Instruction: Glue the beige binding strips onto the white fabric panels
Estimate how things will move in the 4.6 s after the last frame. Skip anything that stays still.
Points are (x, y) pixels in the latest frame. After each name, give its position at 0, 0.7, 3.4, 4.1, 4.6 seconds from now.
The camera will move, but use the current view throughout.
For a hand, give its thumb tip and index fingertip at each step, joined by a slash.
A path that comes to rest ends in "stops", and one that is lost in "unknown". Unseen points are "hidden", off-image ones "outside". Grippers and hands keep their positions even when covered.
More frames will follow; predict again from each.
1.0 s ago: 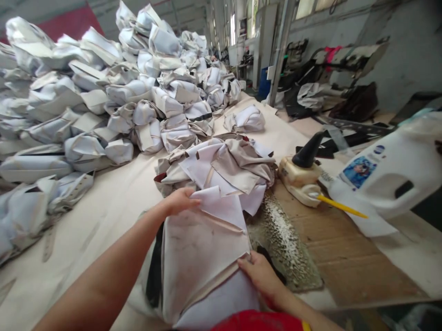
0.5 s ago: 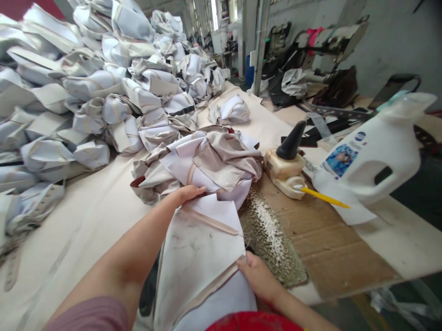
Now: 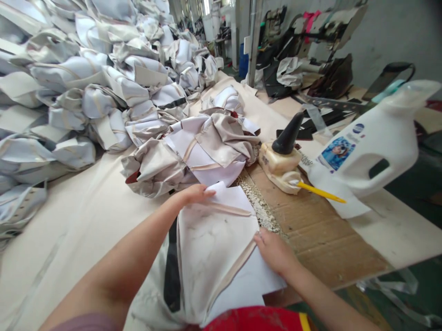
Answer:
yellow-handled glue brush: (318, 191) (319, 189) hidden (253, 179) (263, 205)
white and grey fabric bag with beige strips: (207, 257) (215, 245) (211, 255) stops
left hand: (213, 189)/(208, 191) (227, 209)/(225, 193) (226, 199)/(220, 194) stops
right hand: (254, 237)/(254, 241) (305, 182)/(307, 183) unknown

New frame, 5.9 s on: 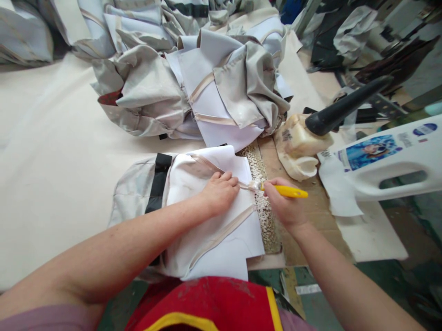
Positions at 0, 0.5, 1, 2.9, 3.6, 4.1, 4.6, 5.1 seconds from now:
yellow-handled glue brush: (280, 190) (306, 265) (341, 277) (396, 196) (290, 174) (290, 178) (288, 185) (292, 205)
white and grey fabric bag with beige strips: (190, 214) (190, 212) (194, 215) (199, 188) (204, 213) (203, 211) stops
left hand: (234, 195)/(236, 193) (234, 196)/(237, 193) (215, 163)/(205, 149) (215, 260)/(211, 262) (246, 196)/(250, 180) (246, 196)/(251, 180) unknown
right hand: (266, 189)/(265, 197) (280, 250)/(280, 263) (306, 256)/(301, 266) (370, 178)/(361, 180) (281, 168)/(277, 173) (281, 174)/(281, 181) (277, 181)/(275, 189) (281, 200)/(279, 209)

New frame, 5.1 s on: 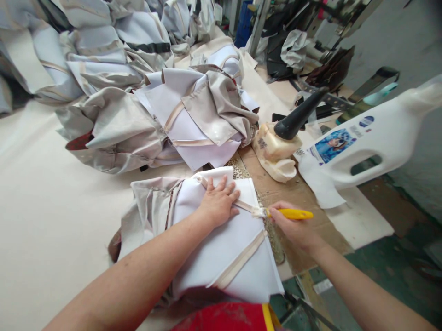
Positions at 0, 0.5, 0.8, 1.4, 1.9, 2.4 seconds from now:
yellow-handled glue brush: (283, 213) (282, 208) (268, 174) (294, 223) (295, 234) (295, 252)
right hand: (272, 211)/(273, 220) (269, 203)/(269, 211) (260, 175)/(259, 181) (277, 219)/(276, 226) (282, 228)/(281, 237) (282, 239)/(279, 246)

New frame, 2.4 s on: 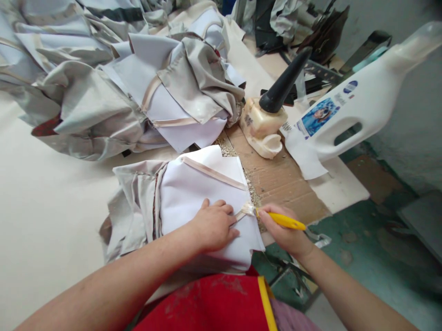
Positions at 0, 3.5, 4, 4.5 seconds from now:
yellow-handled glue brush: (275, 218) hidden hidden (226, 195)
white and grey fabric bag with beige strips: (183, 210) outside stops
white and grey fabric bag with beige strips: (180, 89) (179, 93) (165, 152) (155, 199)
left hand: (240, 234)/(236, 226) outside unknown

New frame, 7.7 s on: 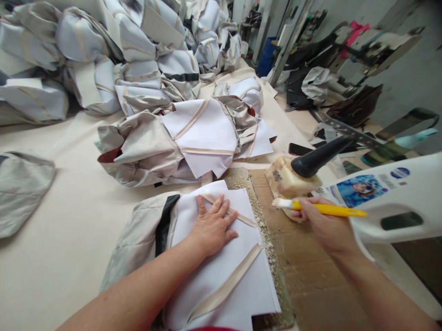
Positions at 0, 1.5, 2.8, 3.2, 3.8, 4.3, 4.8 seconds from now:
yellow-handled glue brush: hidden (279, 219) (286, 249) (305, 299) outside (300, 264) (294, 255)

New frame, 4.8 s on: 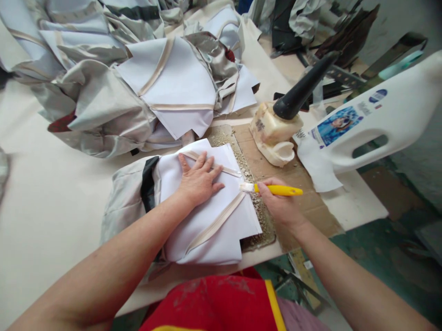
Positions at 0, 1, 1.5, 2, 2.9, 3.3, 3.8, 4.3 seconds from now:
yellow-handled glue brush: (271, 189) (334, 246) (371, 234) (329, 186) (250, 143) (248, 143) (257, 155) (260, 161)
white and grey fabric bag with beige strips: (182, 204) (187, 216) (145, 178) (190, 205) (189, 196) (190, 196) (190, 198) (188, 200)
left hand: (224, 184)/(223, 168) (187, 165)/(188, 156) (205, 225)/(200, 210) (239, 179)/(237, 163) (234, 178)/(229, 167) stops
right hand: (262, 184)/(263, 190) (313, 232)/(307, 227) (349, 219)/(339, 212) (328, 173)/(301, 178) (241, 141)/(243, 150) (239, 139)/(241, 148) (246, 153)/(249, 162) (250, 157)/(252, 167)

